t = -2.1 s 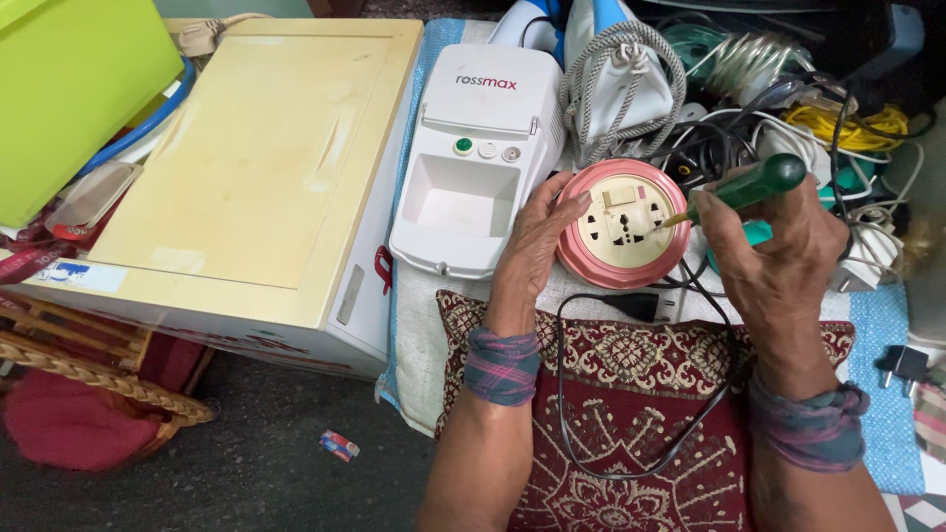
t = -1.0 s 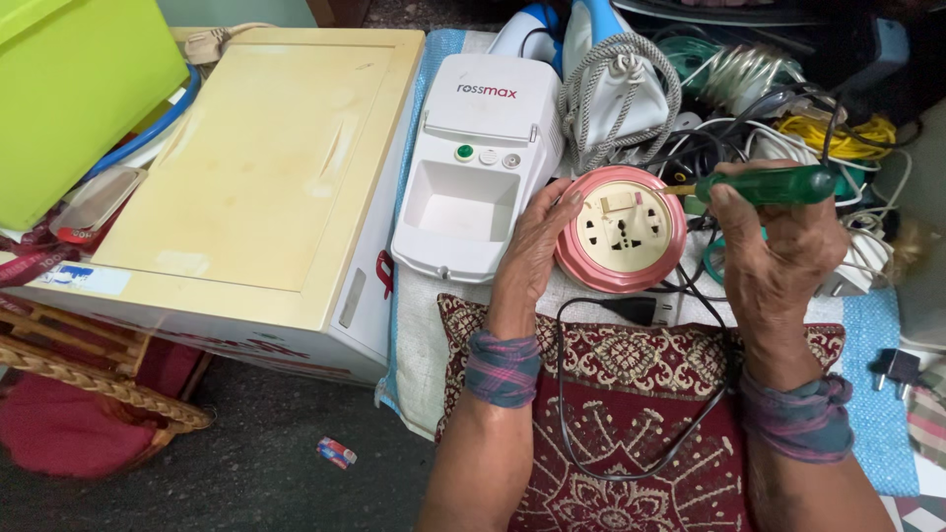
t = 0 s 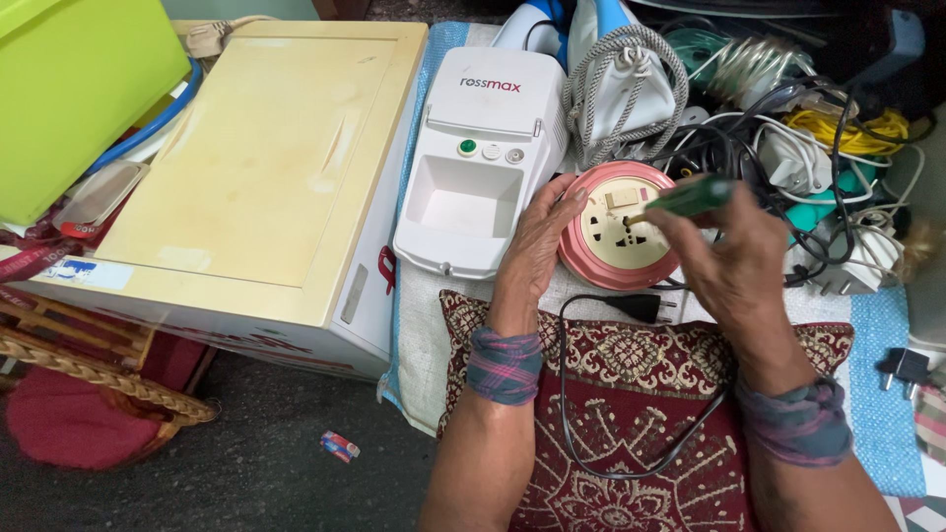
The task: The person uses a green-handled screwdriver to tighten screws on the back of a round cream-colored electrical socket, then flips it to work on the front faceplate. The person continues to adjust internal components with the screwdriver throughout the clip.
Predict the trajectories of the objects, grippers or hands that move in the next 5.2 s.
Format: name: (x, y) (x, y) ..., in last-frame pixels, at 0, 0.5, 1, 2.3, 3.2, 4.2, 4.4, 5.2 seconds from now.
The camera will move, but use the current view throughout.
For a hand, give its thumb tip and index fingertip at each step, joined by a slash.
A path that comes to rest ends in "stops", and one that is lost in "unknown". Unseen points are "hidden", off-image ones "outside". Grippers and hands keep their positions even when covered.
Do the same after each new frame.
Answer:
green-handled screwdriver: (681, 202) (704, 207) (705, 203) (707, 210) (705, 223) (678, 216) (714, 205) (734, 208)
right hand: (656, 208)/(681, 191) (671, 212)/(700, 195) (673, 204)/(705, 194) (671, 218)/(699, 209) (663, 225)/(691, 208) (649, 222)/(676, 195) (679, 208)/(720, 180) (713, 198)/(734, 183)

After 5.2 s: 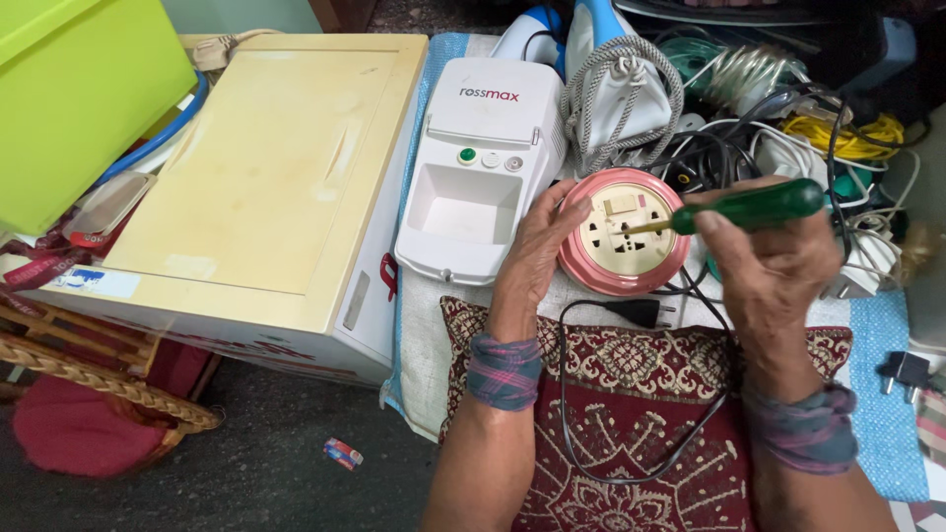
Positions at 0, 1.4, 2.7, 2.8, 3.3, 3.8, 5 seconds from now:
green-handled screwdriver: (729, 213) (763, 195) (720, 196) (735, 195) (671, 219) (692, 220) (702, 217)
right hand: (708, 202)/(728, 188) (739, 196)/(774, 180) (694, 199)/(712, 189) (716, 198)/(735, 181) (647, 229)/(670, 204) (661, 227)/(689, 202) (665, 226)/(694, 204)

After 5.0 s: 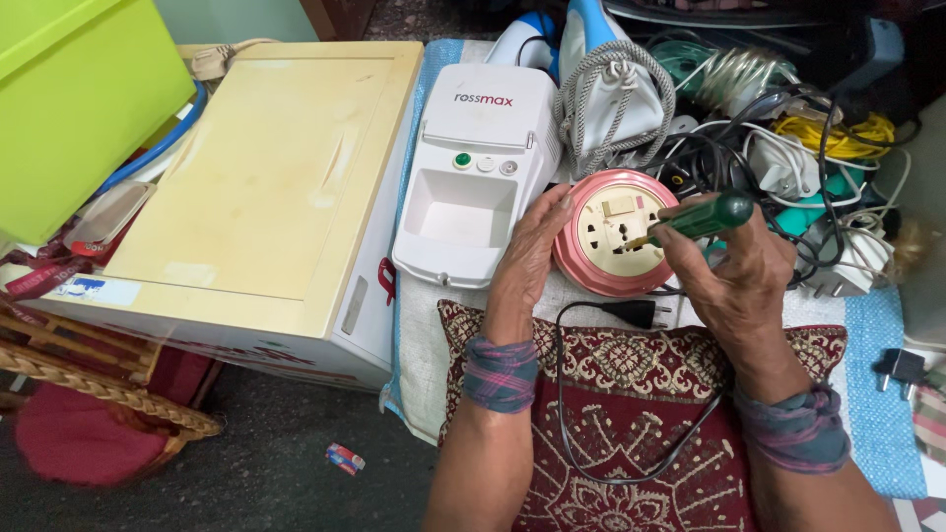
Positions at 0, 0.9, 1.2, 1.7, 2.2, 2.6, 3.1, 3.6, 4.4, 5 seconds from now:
green-handled screwdriver: (692, 222) (719, 215) (668, 219) (695, 219) (706, 226) (681, 227) (692, 230) (693, 224) (670, 229) (736, 226)
left hand: (568, 201)/(567, 190) (584, 213)/(565, 187) stops
right hand: (656, 231)/(684, 209) (685, 208)/(707, 199) (644, 230)/(662, 208) (661, 224)/(690, 203) (672, 230)/(695, 211) (649, 238)/(673, 216) (657, 239)/(671, 216) (655, 233)/(683, 209) (642, 246)/(666, 221) (700, 225)/(723, 216)

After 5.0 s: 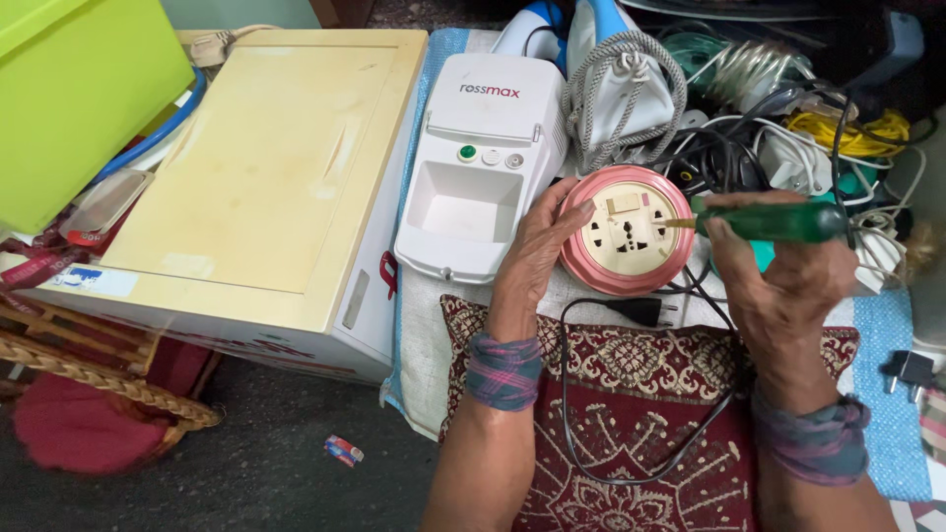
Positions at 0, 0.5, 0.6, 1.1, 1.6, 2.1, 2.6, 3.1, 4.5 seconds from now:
green-handled screwdriver: (751, 223) (750, 207) (720, 209) (727, 197) (688, 220) (680, 235) (660, 228) (702, 229) (704, 223)
left hand: (593, 207)/(576, 182) (593, 207)/(576, 181) (594, 207)/(578, 180) (594, 207)/(575, 181) (568, 188)/(577, 179) (571, 188)/(579, 179) (572, 188)/(580, 176) (595, 210)/(576, 179) (595, 209)/(577, 180)
right hand: (713, 221)/(738, 212) (708, 203)/(721, 191) (689, 213)/(706, 201) (696, 198)/(726, 185) (651, 227)/(669, 203) (646, 244)/(679, 207) (633, 243)/(645, 219) (664, 230)/(694, 206) (667, 226)/(689, 209)

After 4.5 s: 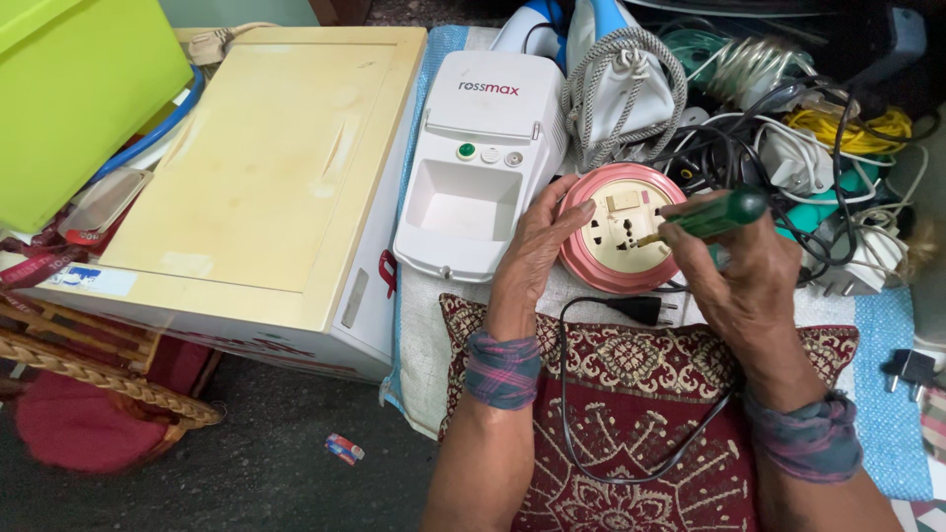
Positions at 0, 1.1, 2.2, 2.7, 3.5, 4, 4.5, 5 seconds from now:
green-handled screwdriver: (702, 220) (717, 219) (675, 223) (711, 222) (717, 232) (730, 232) (705, 223) (708, 220)
right hand: (665, 224)/(688, 206) (678, 218)/(698, 207) (651, 235)/(673, 212) (671, 228)/(703, 205) (677, 235)/(697, 218) (688, 229)/(702, 221) (668, 232)/(688, 215) (674, 224)/(687, 214)

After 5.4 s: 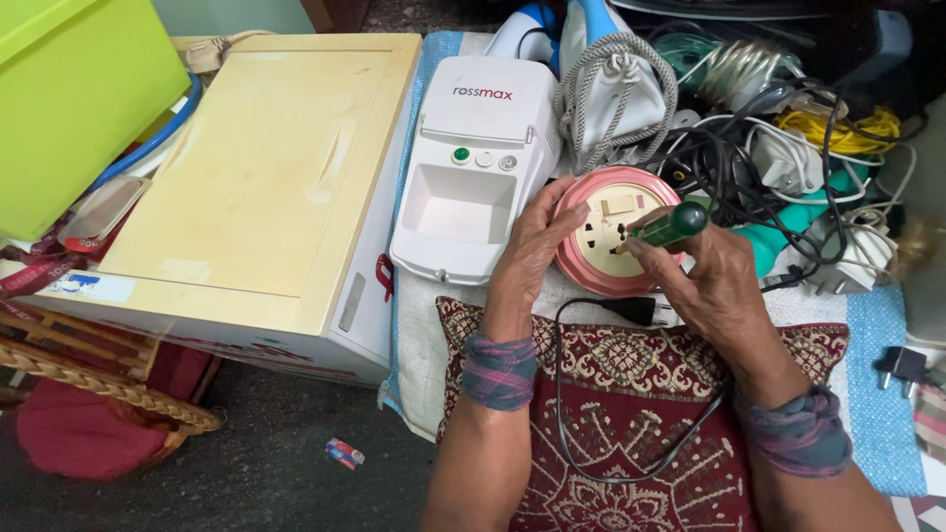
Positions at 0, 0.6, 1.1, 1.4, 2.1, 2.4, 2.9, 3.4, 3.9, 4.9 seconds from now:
green-handled screwdriver: (661, 231) (715, 205) (753, 221) (762, 245) (612, 248) (629, 245) (632, 243) (610, 257) (634, 239) (623, 241)
left hand: (589, 210)/(570, 179) (603, 223)/(561, 160) (592, 217)/(573, 176) (590, 216)/(573, 177) (581, 206)/(574, 173) (576, 207)/(567, 178) stops
right hand: (636, 250)/(648, 230) (685, 215)/(694, 205) (711, 214)/(735, 193) (708, 224)/(733, 210) (618, 266)/(617, 206) (641, 262)/(634, 210) (639, 265)/(634, 204) (627, 273)/(619, 206) (639, 259)/(639, 204) (632, 266)/(643, 203)

